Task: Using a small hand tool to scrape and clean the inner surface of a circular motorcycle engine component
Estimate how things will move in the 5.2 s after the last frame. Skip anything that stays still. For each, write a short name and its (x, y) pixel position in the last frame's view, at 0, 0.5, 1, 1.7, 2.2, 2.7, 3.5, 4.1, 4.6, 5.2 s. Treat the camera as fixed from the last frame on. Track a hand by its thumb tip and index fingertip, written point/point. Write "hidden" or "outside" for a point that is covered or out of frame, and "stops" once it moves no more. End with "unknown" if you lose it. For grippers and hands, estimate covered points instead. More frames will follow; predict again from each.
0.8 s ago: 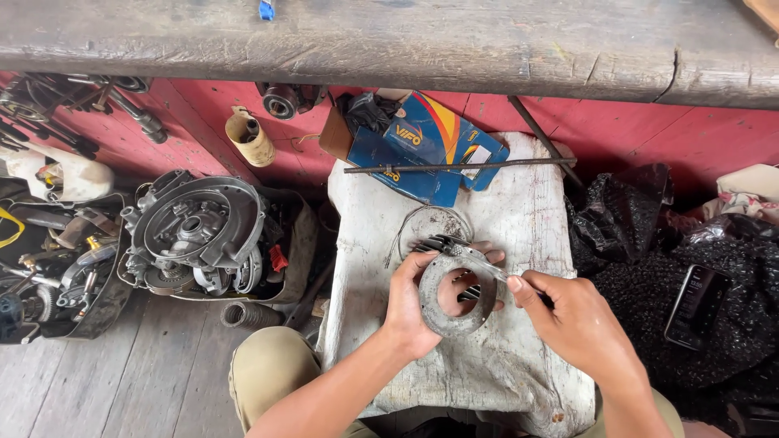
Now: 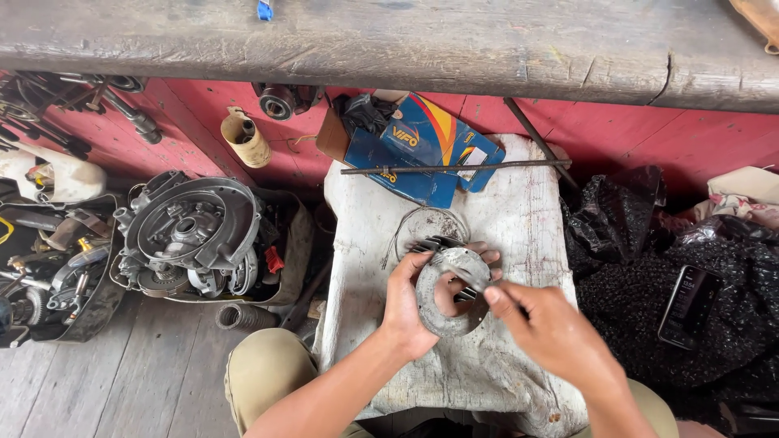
small black-handled metal scraper: (484, 287) (491, 296) (483, 298) (473, 309) (492, 284) (484, 302) (480, 296) (483, 292) (494, 281) (490, 281)

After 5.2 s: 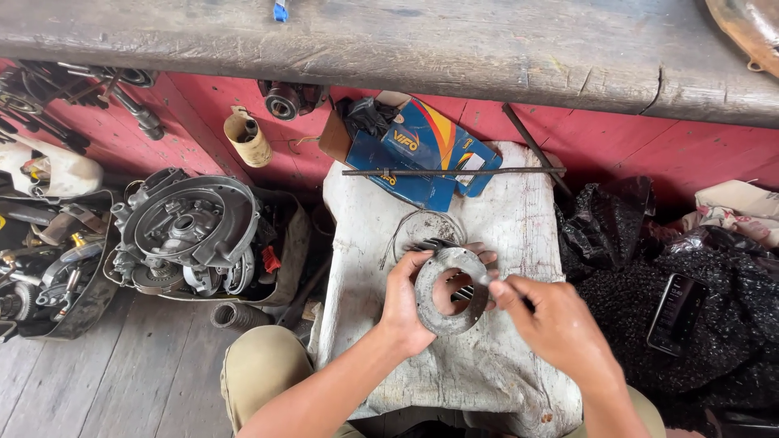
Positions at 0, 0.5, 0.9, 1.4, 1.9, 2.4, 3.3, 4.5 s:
small black-handled metal scraper: (488, 281) (492, 286) (490, 281) (486, 292) (481, 287) (496, 277) (484, 290) (466, 306)
right hand: (496, 291)/(505, 315) (496, 296)/(502, 320) (497, 290)/(519, 321) (491, 298)/(501, 321) (491, 289)/(498, 318) (496, 289)/(506, 315) (487, 298)/(489, 312) (478, 302)/(496, 330)

